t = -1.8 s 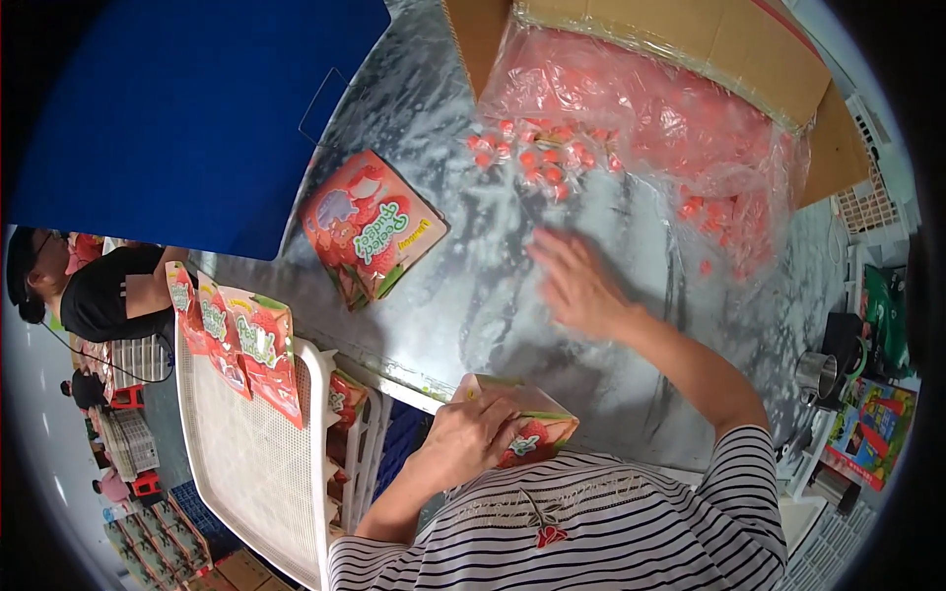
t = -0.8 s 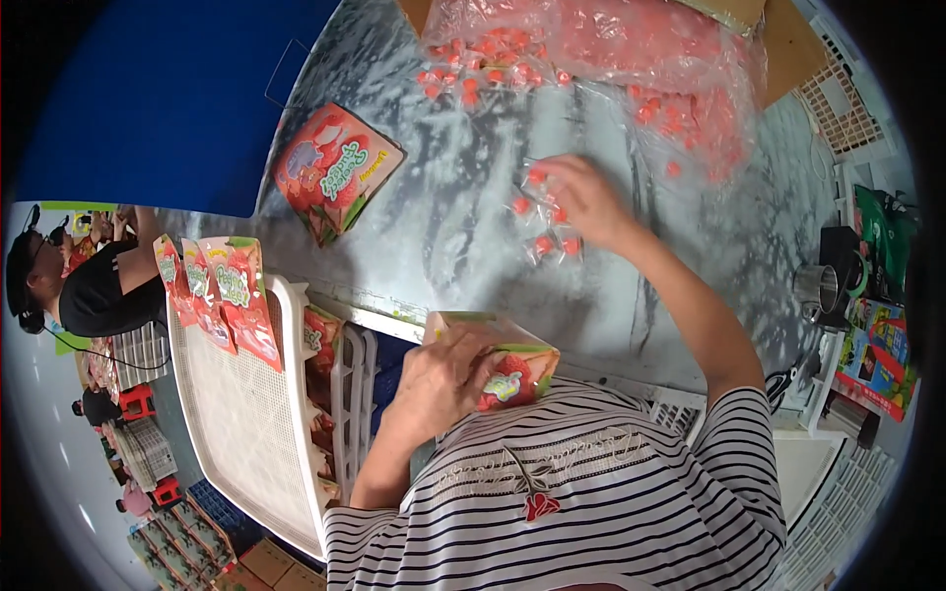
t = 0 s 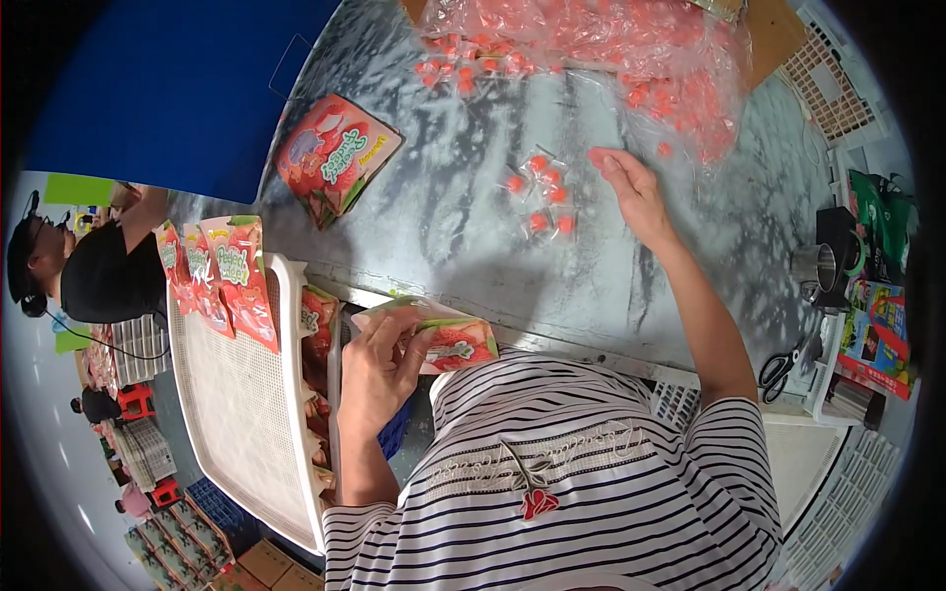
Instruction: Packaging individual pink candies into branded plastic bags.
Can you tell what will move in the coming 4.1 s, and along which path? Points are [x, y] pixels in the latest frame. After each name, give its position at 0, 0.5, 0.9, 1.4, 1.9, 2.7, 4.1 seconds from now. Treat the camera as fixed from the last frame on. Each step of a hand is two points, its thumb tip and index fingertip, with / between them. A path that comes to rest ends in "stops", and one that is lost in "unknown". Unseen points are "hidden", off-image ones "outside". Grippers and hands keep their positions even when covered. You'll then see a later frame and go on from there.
pink Peeled Fudge pouch: [433, 338] [453, 323] [517, 284] [534, 301] [526, 301] [528, 296] [437, 269]
handful of wrapped pink candies: [542, 195] [543, 219] [590, 177] [533, 207] hidden hidden hidden
left hand: [424, 331]/[417, 317] [445, 328]/[440, 308] [519, 269]/[508, 258] [549, 303]/[545, 289] [554, 294]/[553, 285] [567, 294]/[553, 288] [434, 268]/[422, 262]
right hand: [606, 160]/[594, 152] [529, 248]/[513, 212] [597, 151]/[589, 170] [529, 220]/[530, 217] [541, 221]/[556, 209] [548, 170]/[533, 190] [434, 110]/[422, 89]

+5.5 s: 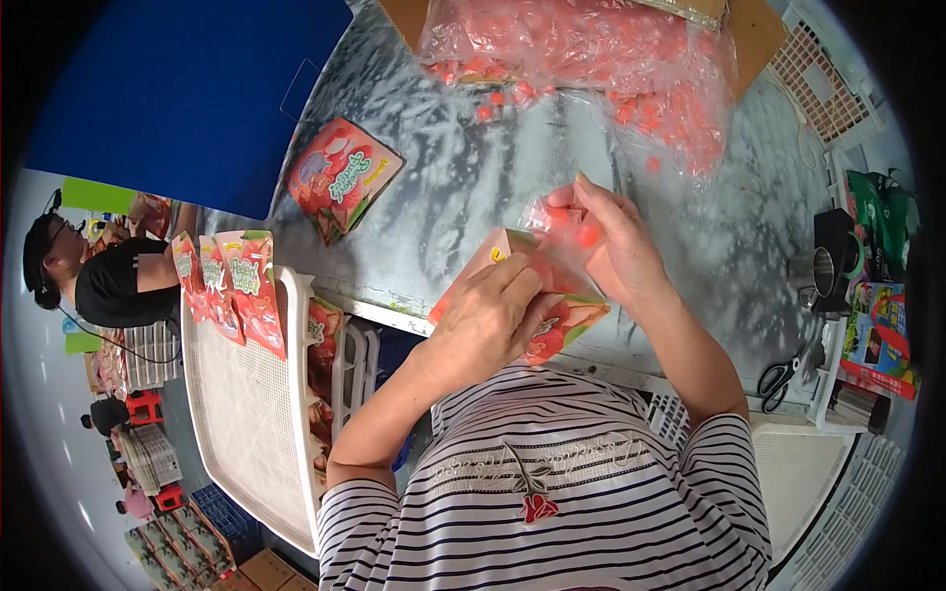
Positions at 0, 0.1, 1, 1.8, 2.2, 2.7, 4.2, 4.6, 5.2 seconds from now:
pink Peeled Fudge pouch: [525, 300] [524, 299] [473, 309] [448, 275] [450, 278] [447, 274] [473, 275] [535, 256] [546, 294]
handful of wrapped pink candies: hidden hidden [477, 103] [477, 103] [484, 128] [502, 144] [564, 180] [533, 176] hidden
left hand: [545, 302]/[545, 288] [545, 305]/[532, 299] [490, 334]/[483, 320] [452, 294]/[442, 288] [452, 299]/[442, 289] [452, 294]/[440, 284] [478, 293]/[463, 283] [540, 260]/[536, 245] [554, 295]/[543, 252]
right hand: [587, 179]/[556, 198] [579, 184]/[554, 207] [532, 260]/[501, 253] [549, 118]/[540, 104] [510, 134]/[507, 128] [565, 93]/[561, 98] [549, 162]/[548, 175] [560, 154]/[525, 151] [589, 328]/[592, 305]

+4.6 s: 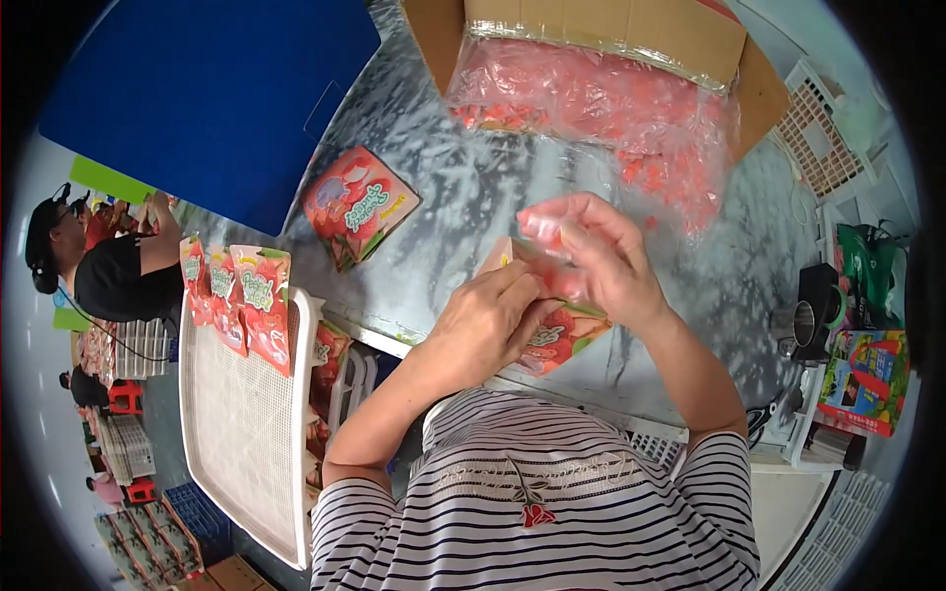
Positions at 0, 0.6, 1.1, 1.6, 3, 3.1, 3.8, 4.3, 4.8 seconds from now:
pink Peeled Fudge pouch: [542, 307] [550, 341] [531, 324] [530, 331] [276, 317] [274, 317] [270, 325] [273, 343] [273, 343]
pink Peeled Fudge pouch: [361, 204] [361, 204] [361, 204] [361, 204] [347, 204] [350, 205] [395, 226] [466, 329] [484, 347]
left hand: [544, 309]/[542, 296] [555, 341]/[550, 305] [511, 295]/[523, 302] [499, 291]/[506, 295] [298, 338]/[263, 330] [297, 340]/[262, 333] [302, 340]/[257, 329] [451, 291]/[448, 292] [486, 357]/[514, 315]
right hand: [572, 220]/[542, 214] [582, 370]/[585, 349] [568, 303]/[571, 296] [572, 297]/[560, 292] [359, 232]/[375, 212] [371, 225]/[390, 202] [432, 200]/[429, 197] [512, 304]/[509, 302] [510, 337]/[520, 337]

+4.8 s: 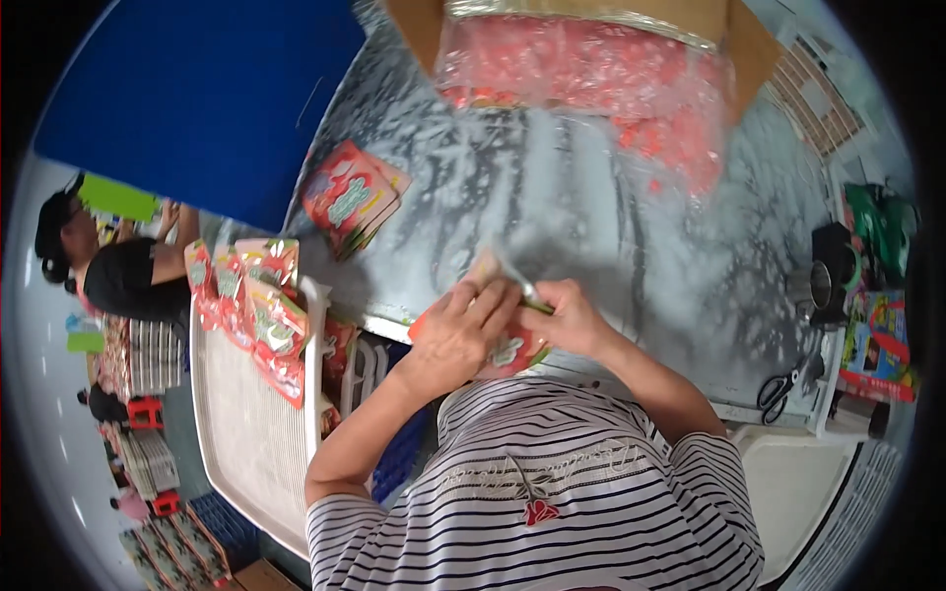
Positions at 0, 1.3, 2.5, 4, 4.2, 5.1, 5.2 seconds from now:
pink Peeled Fudge pouch: [488, 325] [498, 345] [496, 341] [450, 361] [444, 363] [480, 345] [493, 336]
handful of wrapped pink candies: hidden hidden [521, 218] [532, 295] [545, 302] [565, 303] [586, 270]
left hand: [492, 335]/[516, 288] [494, 352]/[514, 323] [490, 342]/[489, 324] [438, 366]/[432, 347] [433, 367]/[431, 345] [471, 354]/[464, 339] [485, 340]/[482, 324]
right hand: [516, 314]/[526, 314] [536, 334]/[543, 332] [579, 182]/[595, 155] [509, 271]/[496, 256] [590, 248]/[578, 235] [557, 304]/[554, 290] [567, 278]/[569, 273]

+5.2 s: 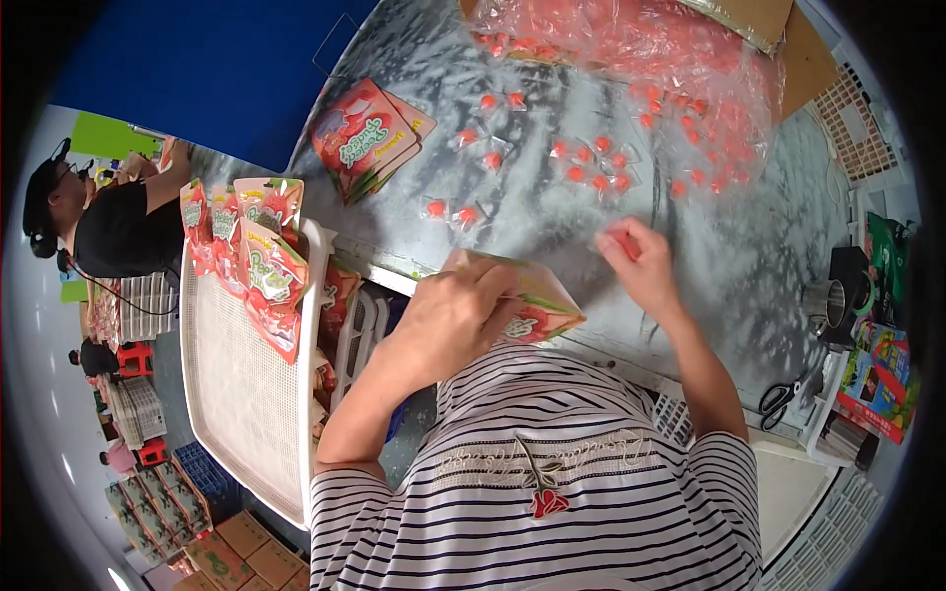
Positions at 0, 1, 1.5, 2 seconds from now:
pink Peeled Fudge pouch: [517, 301] [521, 307] [505, 308] [508, 324]
handful of wrapped pink candies: [619, 244] [554, 254] hidden hidden
left hand: [511, 305]/[510, 288] [550, 327]/[550, 309] [538, 331]/[531, 321] [523, 349]/[509, 341]
right hand: [599, 249]/[602, 244] [567, 217]/[550, 239] [559, 306]/[549, 289] [496, 133]/[500, 91]

